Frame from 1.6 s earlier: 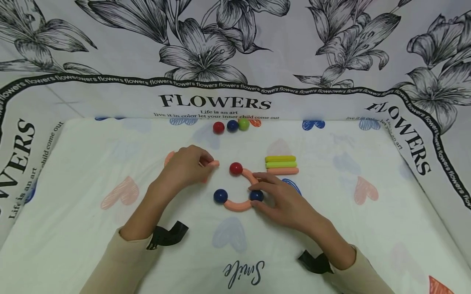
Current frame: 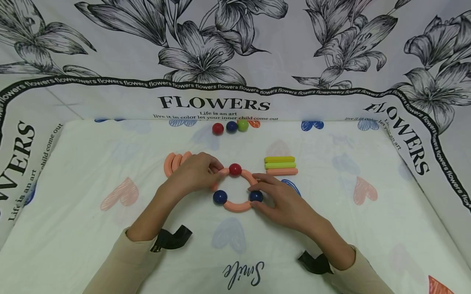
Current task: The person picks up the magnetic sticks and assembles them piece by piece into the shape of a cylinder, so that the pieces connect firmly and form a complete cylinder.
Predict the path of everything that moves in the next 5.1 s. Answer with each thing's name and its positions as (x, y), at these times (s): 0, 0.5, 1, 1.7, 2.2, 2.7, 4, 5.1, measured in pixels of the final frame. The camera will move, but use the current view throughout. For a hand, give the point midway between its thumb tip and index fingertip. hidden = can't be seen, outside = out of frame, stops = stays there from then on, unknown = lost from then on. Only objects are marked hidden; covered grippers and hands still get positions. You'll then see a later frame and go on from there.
curved peach magnetic stick: (219, 176) (220, 177) (220, 178) (219, 181) (219, 182) (218, 183) stops
left hand: (219, 175) (220, 174) (220, 175) (218, 180) (218, 180) (216, 180) (213, 183) (211, 183)

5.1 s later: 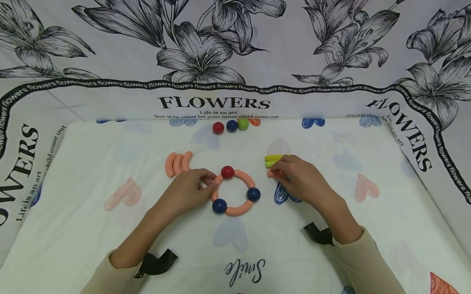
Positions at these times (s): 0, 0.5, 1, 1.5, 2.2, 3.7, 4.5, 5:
curved peach magnetic stick: (216, 185) (217, 184) (216, 184) (218, 181) (218, 181) (222, 175) stops
straight peach magnetic stick: (280, 173) (276, 172) (237, 186) (219, 194) (218, 196) (219, 188) stops
left hand: (212, 183) (212, 183) (213, 183) (214, 182) (212, 183) (215, 204) stops
right hand: (267, 176) (263, 174) (231, 190) (213, 198) (211, 199) (266, 159) (270, 166) (269, 171)

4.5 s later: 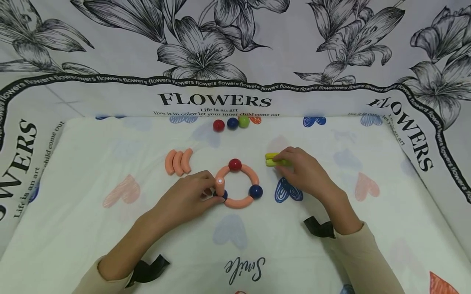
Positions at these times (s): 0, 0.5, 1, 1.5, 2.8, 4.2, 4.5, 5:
lime green magnetic stick: (279, 163) (279, 166) (268, 166) (246, 142) (238, 153) stops
right hand: (271, 165) (269, 169) (259, 168) (241, 141) (231, 152) (250, 145) (267, 149) (270, 156)

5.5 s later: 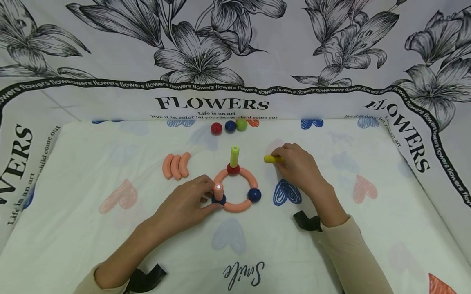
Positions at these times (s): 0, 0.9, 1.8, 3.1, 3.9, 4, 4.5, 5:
yellow magnetic stick: (275, 159) (269, 183) (260, 187) stops
right hand: (269, 161) (262, 182) (254, 190) (252, 194) (266, 163) (265, 157) (249, 130) (239, 124)

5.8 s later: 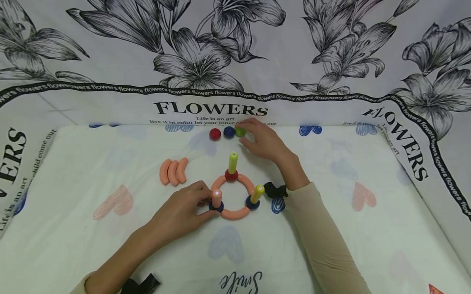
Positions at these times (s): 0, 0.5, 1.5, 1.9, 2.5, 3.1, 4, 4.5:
lime green magnetic ball: (241, 131) (247, 134) (246, 128) (244, 138) (229, 168) (217, 188) (219, 190) (219, 191)
right hand: (232, 134) (235, 136) (239, 130) (236, 142) (221, 176) (209, 197) (211, 194) (231, 163)

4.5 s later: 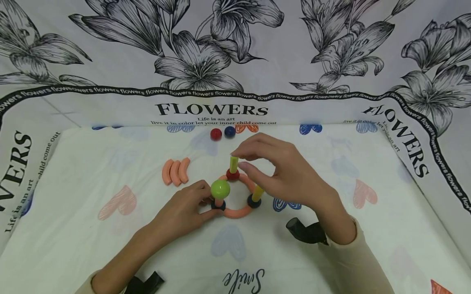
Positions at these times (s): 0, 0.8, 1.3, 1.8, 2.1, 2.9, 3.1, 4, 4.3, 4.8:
dark blue magnetic ball: (230, 131) (230, 131) (230, 131) (230, 133) (231, 133) (234, 137) (235, 137) (243, 139) (240, 143) (234, 152)
right hand: (232, 163) (252, 131) (229, 130) (223, 133) (224, 136) (226, 140) (227, 140) (236, 142) (233, 147) (228, 157)

